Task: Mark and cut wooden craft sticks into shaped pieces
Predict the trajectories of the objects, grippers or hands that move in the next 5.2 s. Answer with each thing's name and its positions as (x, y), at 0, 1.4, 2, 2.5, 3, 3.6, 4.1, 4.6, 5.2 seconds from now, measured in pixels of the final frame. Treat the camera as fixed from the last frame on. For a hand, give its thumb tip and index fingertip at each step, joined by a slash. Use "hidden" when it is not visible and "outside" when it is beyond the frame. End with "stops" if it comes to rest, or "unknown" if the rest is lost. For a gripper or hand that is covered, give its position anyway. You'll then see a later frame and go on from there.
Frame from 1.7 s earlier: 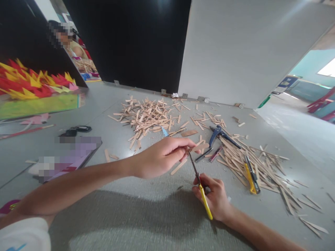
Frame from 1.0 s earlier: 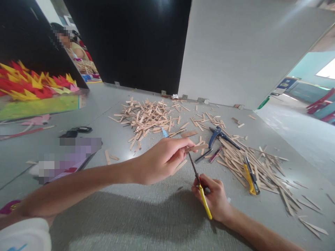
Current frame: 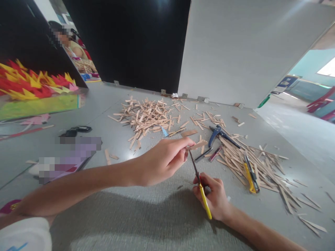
scissors with red and yellow handles: (200, 185) (199, 187) (199, 185) (202, 184) (200, 182) (199, 182) (198, 166) (228, 148) (233, 148)
wooden craft stick: (195, 146) (193, 147) (187, 144) (188, 140) (192, 145) (194, 145) (191, 135) (194, 179) (193, 177)
left hand: (185, 150)/(193, 156) (193, 147)/(186, 162) (191, 140)/(190, 156) (184, 145)/(194, 142) (186, 150)/(199, 145) (182, 151)/(196, 148) (183, 143)/(190, 141) (190, 179)/(194, 186) (191, 180)/(192, 183)
right hand: (192, 186)/(197, 191) (189, 182)/(196, 192) (190, 181)/(195, 188) (193, 182)/(199, 187) (193, 182)/(197, 189) (191, 182)/(197, 189) (200, 171)/(201, 172) (230, 150)/(233, 153) unknown

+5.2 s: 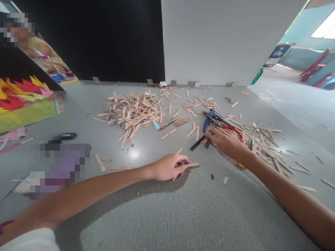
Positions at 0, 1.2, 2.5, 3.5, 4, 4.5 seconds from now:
wooden craft stick: (190, 165) (188, 161) (189, 171) (190, 168) (190, 167) (184, 152)
slim purple craft knife: hidden (212, 155) (221, 187) (221, 188) (219, 193) (206, 159)
left hand: (189, 168)/(190, 171) (186, 162)/(183, 166) (187, 172)/(185, 173) (186, 169)/(184, 171) (184, 167)/(184, 168) (180, 152)/(179, 154)

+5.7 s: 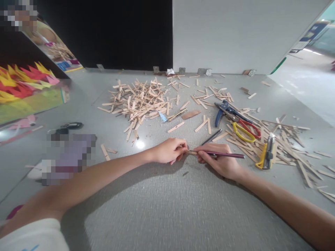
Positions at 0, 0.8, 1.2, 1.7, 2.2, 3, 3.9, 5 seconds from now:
scissors with red and yellow handles: (240, 126) (240, 126) (240, 126) (240, 126) (240, 126) (240, 126) (237, 126) (211, 179)
wooden craft stick: (192, 152) (191, 151) (191, 151) (190, 151) (191, 151) (191, 147) (189, 130) (197, 119)
slim purple craft knife: (218, 154) (218, 156) (219, 161) (219, 162) (221, 162) (221, 160) (195, 164) (195, 164)
left hand: (187, 149)/(183, 156) (186, 149)/(184, 155) (188, 149)/(183, 155) (187, 149)/(183, 154) (188, 149)/(184, 154) (186, 147)/(185, 152) (181, 134)/(183, 135) (187, 122)/(184, 133)
right hand: (198, 151)/(192, 154) (198, 151)/(194, 157) (199, 157)/(191, 157) (199, 157)/(190, 156) (201, 156)/(192, 156) (202, 149)/(196, 149) (242, 131)/(236, 128) (198, 183)/(199, 182)

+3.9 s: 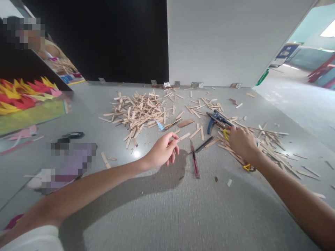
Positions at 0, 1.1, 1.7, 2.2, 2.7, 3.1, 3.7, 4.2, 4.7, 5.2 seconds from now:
scissors with red and yellow handles: (226, 132) (202, 179) (201, 179) (200, 178) (200, 178) (199, 177) (201, 177) (202, 178) (209, 150) (213, 152)
wooden craft stick: (183, 137) (188, 128) (197, 140) (196, 139) (195, 139) (190, 134) (195, 140) (188, 130) (180, 128) (180, 128)
left hand: (177, 141)/(178, 142) (180, 130)/(178, 139) (185, 144)/(183, 156) (183, 145)/(182, 155) (183, 145)/(181, 156) (180, 142)/(175, 156) (185, 140)/(179, 156) (177, 136)/(176, 149) (166, 129)/(159, 147) (164, 128)/(160, 144)
right hand: (231, 137)/(226, 135) (191, 183)/(193, 185) (187, 184)/(196, 188) (186, 183)/(201, 188) (186, 181)/(202, 187) (188, 176)/(200, 187) (187, 177)/(200, 186) (189, 177)/(199, 187) (212, 150)/(215, 153) (221, 151)/(221, 152)

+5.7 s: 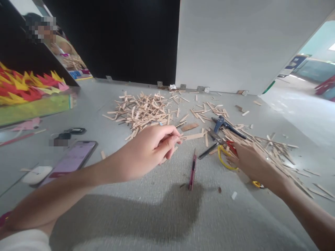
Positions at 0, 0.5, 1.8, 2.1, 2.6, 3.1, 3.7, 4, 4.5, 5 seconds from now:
wooden craft stick: (192, 137) (194, 143) (188, 149) (192, 153) (194, 155) (193, 154) (190, 152) (190, 153) (193, 154) (194, 157)
slim purple craft knife: (193, 171) (197, 168) (196, 158) (196, 159) (198, 160) (196, 161) (196, 162) (196, 161) (197, 159) (200, 159)
left hand: (178, 138)/(174, 153) (181, 145)/(179, 159) (191, 157)/(190, 157) (192, 160)/(194, 155) (196, 163)/(195, 159) (196, 163)/(194, 159) (193, 160)/(191, 157) (192, 161)/(191, 157) (189, 159)/(196, 156) (190, 157)/(185, 160)
right hand: (226, 151)/(231, 155) (202, 169)/(197, 174) (206, 167)/(197, 160) (203, 167)/(196, 161) (202, 166)/(197, 165) (203, 166)/(197, 165) (204, 166)/(198, 163) (205, 166)/(197, 163) (210, 165)/(199, 160) (210, 164)/(201, 160)

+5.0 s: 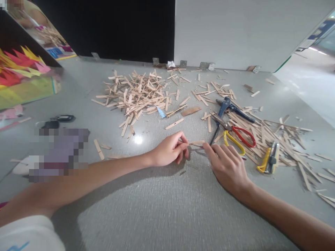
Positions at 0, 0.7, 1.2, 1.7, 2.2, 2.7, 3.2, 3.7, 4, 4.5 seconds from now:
wooden craft stick: (195, 144) (196, 147) (195, 148) (194, 148) (194, 148) (193, 148) (192, 139) (196, 134) (198, 139) (197, 141)
slim purple craft knife: (203, 148) (212, 153) (215, 153) (242, 170) (240, 165) (234, 175) (199, 142) (204, 148) (204, 153) (203, 156)
left hand: (191, 144)/(185, 146) (193, 145)/(185, 150) (191, 146)/(186, 152) (191, 145)/(185, 151) (193, 145)/(185, 151) (194, 144)/(185, 152) (197, 146)/(187, 141) (192, 141)/(191, 151) (191, 145)/(189, 155) (193, 146)/(187, 157)
right hand: (212, 150)/(202, 146) (209, 151)/(205, 149) (211, 151)/(205, 154) (208, 153)/(204, 152) (205, 153)/(201, 153) (202, 155)/(199, 152) (210, 150)/(197, 142) (202, 155)/(193, 157) (201, 153)/(204, 168) (199, 155)/(206, 171)

